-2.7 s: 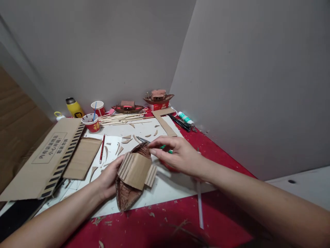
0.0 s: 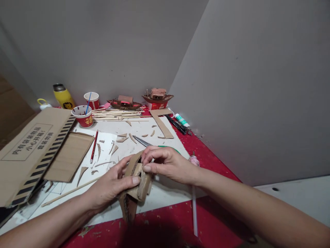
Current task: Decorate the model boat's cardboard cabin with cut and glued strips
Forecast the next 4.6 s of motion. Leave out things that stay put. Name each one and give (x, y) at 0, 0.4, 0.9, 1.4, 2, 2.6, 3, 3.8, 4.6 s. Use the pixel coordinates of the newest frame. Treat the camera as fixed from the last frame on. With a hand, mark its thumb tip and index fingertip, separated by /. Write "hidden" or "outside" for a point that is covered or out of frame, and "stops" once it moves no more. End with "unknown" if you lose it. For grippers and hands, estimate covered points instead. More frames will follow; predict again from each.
left hand: (141, 178)/(142, 155) (143, 179)/(144, 156) (142, 175)/(142, 156) (142, 175)/(141, 155) (142, 174)/(138, 154) (135, 164)/(141, 151) (140, 173)/(143, 154) (142, 173)/(138, 150) (140, 169)/(141, 152)
right hand: (143, 169)/(146, 172) (142, 171)/(146, 174) (149, 169)/(146, 163) (142, 192)/(140, 173) (141, 194)/(141, 170) (141, 192)/(140, 169) (142, 194)/(141, 170) (141, 194)/(139, 171) (139, 196)/(139, 170)

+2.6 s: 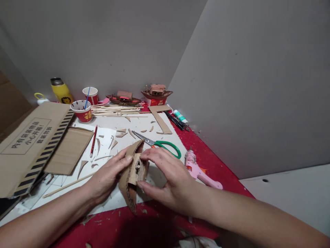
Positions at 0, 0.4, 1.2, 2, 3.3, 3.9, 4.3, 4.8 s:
cardboard model boat with unpainted cabin: (134, 174) (134, 174) (134, 172) (135, 172) (127, 166) (131, 172) stops
left hand: (134, 156)/(140, 145) (139, 165)/(142, 147) (142, 164)/(137, 144) (139, 161)/(140, 146) (121, 144)/(138, 155) (131, 155)/(140, 164) (128, 151)/(141, 163) (127, 151)/(142, 165)
right hand: (140, 182)/(139, 161) (141, 184)/(140, 162) (141, 184)/(138, 162) (138, 185)/(138, 161) (159, 164)/(153, 162) (156, 167)/(155, 171) (152, 169)/(153, 172) (149, 170)/(152, 177)

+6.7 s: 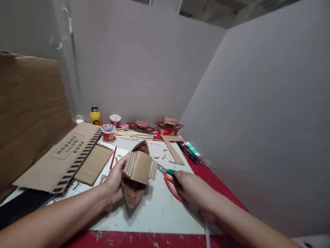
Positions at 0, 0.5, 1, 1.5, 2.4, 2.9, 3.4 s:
cardboard model boat with unpainted cabin: (138, 172) (130, 159) (138, 169) (132, 158) (151, 208) (168, 239) (146, 231)
scissors with green and orange handles: (169, 176) (189, 166) (190, 179) (191, 202) outside outside (219, 213)
left hand: (132, 155)/(144, 159) (121, 142)/(136, 148) (129, 151)/(142, 155) (123, 143)/(131, 139) outside/(145, 172) outside (127, 182)/(136, 185)
right hand: (179, 184)/(175, 184) (183, 171)/(188, 175) unknown

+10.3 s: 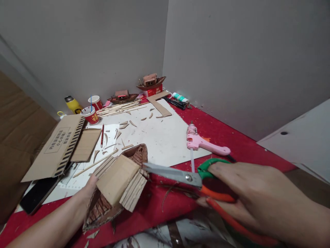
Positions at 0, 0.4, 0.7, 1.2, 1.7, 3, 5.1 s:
cardboard model boat with unpainted cabin: hidden (116, 180) (117, 175) (116, 184) (117, 184) (111, 179) (133, 124)
scissors with green and orange handles: hidden (162, 144) (155, 142) stops

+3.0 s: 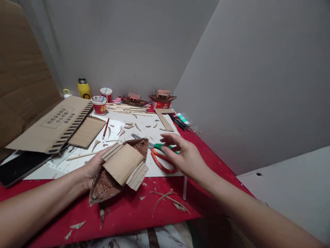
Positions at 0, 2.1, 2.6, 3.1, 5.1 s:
cardboard model boat with unpainted cabin: (121, 169) (143, 126) (144, 120) (142, 122) (149, 120)
left hand: (122, 147)/(129, 155) (128, 165)/(127, 173) unknown
right hand: (163, 147)/(160, 139) (153, 125)/(152, 126) (148, 129)/(144, 107) (145, 135)/(139, 110) (186, 132)/(180, 125)

